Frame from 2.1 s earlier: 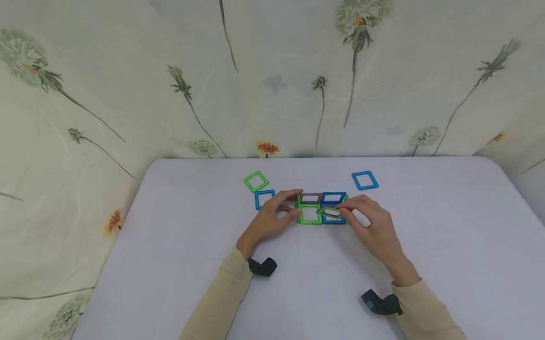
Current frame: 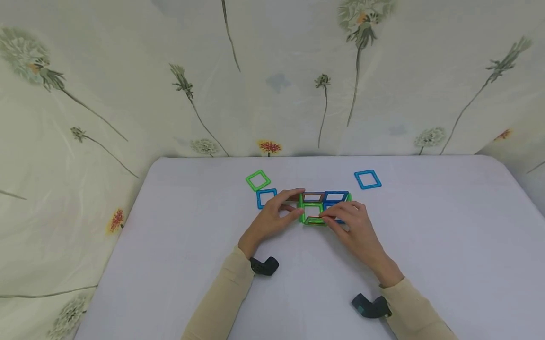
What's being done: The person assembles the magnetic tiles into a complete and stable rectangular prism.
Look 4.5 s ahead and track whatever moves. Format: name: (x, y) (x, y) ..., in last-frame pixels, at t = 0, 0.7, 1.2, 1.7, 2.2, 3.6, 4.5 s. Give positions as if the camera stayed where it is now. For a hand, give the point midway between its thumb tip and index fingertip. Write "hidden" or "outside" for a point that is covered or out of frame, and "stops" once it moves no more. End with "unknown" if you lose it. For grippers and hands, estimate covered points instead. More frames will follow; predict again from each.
right hand: (331, 219) (328, 220) (327, 217) (327, 213) (326, 213) (335, 207) (372, 186)

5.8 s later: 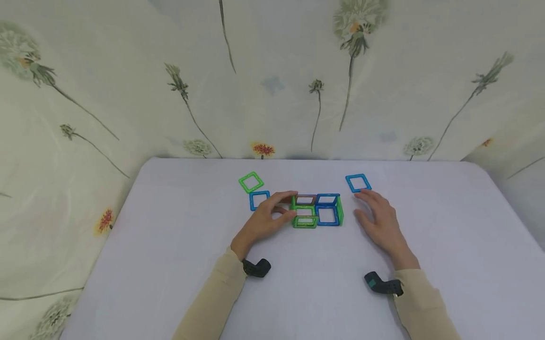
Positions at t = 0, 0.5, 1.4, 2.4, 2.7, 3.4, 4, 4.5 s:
blue square magnetic tile: (359, 183) (359, 183) (363, 195) (369, 196) (368, 196) (366, 195) (363, 197) (359, 198)
right hand: (363, 201) (363, 199) (367, 204) (378, 201) (383, 198) (384, 194) (384, 194) (378, 196)

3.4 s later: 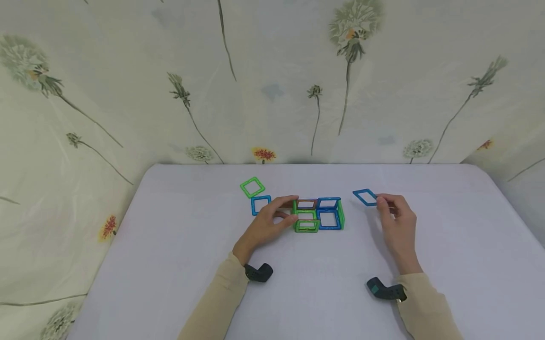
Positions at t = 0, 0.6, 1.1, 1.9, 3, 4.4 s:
blue square magnetic tile: (366, 197) (363, 199) (358, 200) (349, 205) (335, 215) (332, 220)
right hand: (385, 196) (384, 196) (378, 198) (368, 202) (354, 210) (349, 217)

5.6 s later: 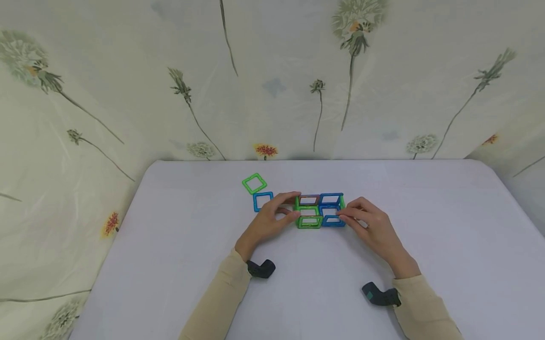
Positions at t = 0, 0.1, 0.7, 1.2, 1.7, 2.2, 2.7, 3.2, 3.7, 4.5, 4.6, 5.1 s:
left hand: (309, 203) (309, 203) (309, 203) (309, 203) (309, 202) (309, 203) (305, 200) (284, 194) (280, 199) (281, 201) (281, 200) (278, 193)

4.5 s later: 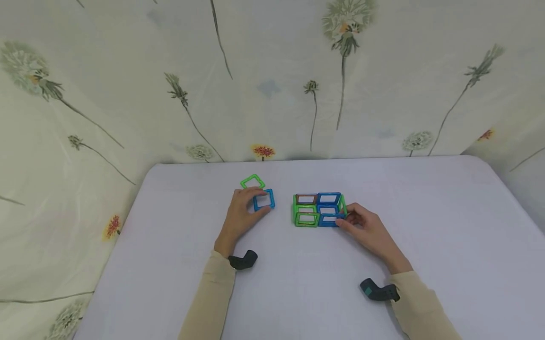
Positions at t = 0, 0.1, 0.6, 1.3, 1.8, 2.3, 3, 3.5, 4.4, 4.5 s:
blue square magnetic tile: (264, 199) (263, 198) (260, 191) (272, 193) (277, 193) (285, 196) (297, 198) (306, 200) (320, 200) (322, 200)
left hand: (279, 200) (278, 199) (275, 193) (287, 195) (291, 196) (299, 199) (312, 202) (320, 204) (334, 203) (335, 203)

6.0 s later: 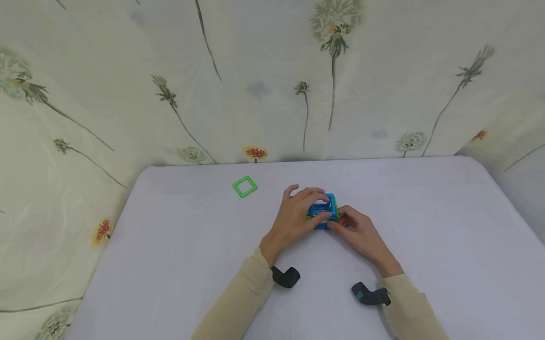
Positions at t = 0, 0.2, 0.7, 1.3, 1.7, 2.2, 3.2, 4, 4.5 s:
left hand: (338, 206) (338, 207) (338, 207) (337, 206) (336, 206) (331, 201) (290, 183) (268, 185) (262, 190)

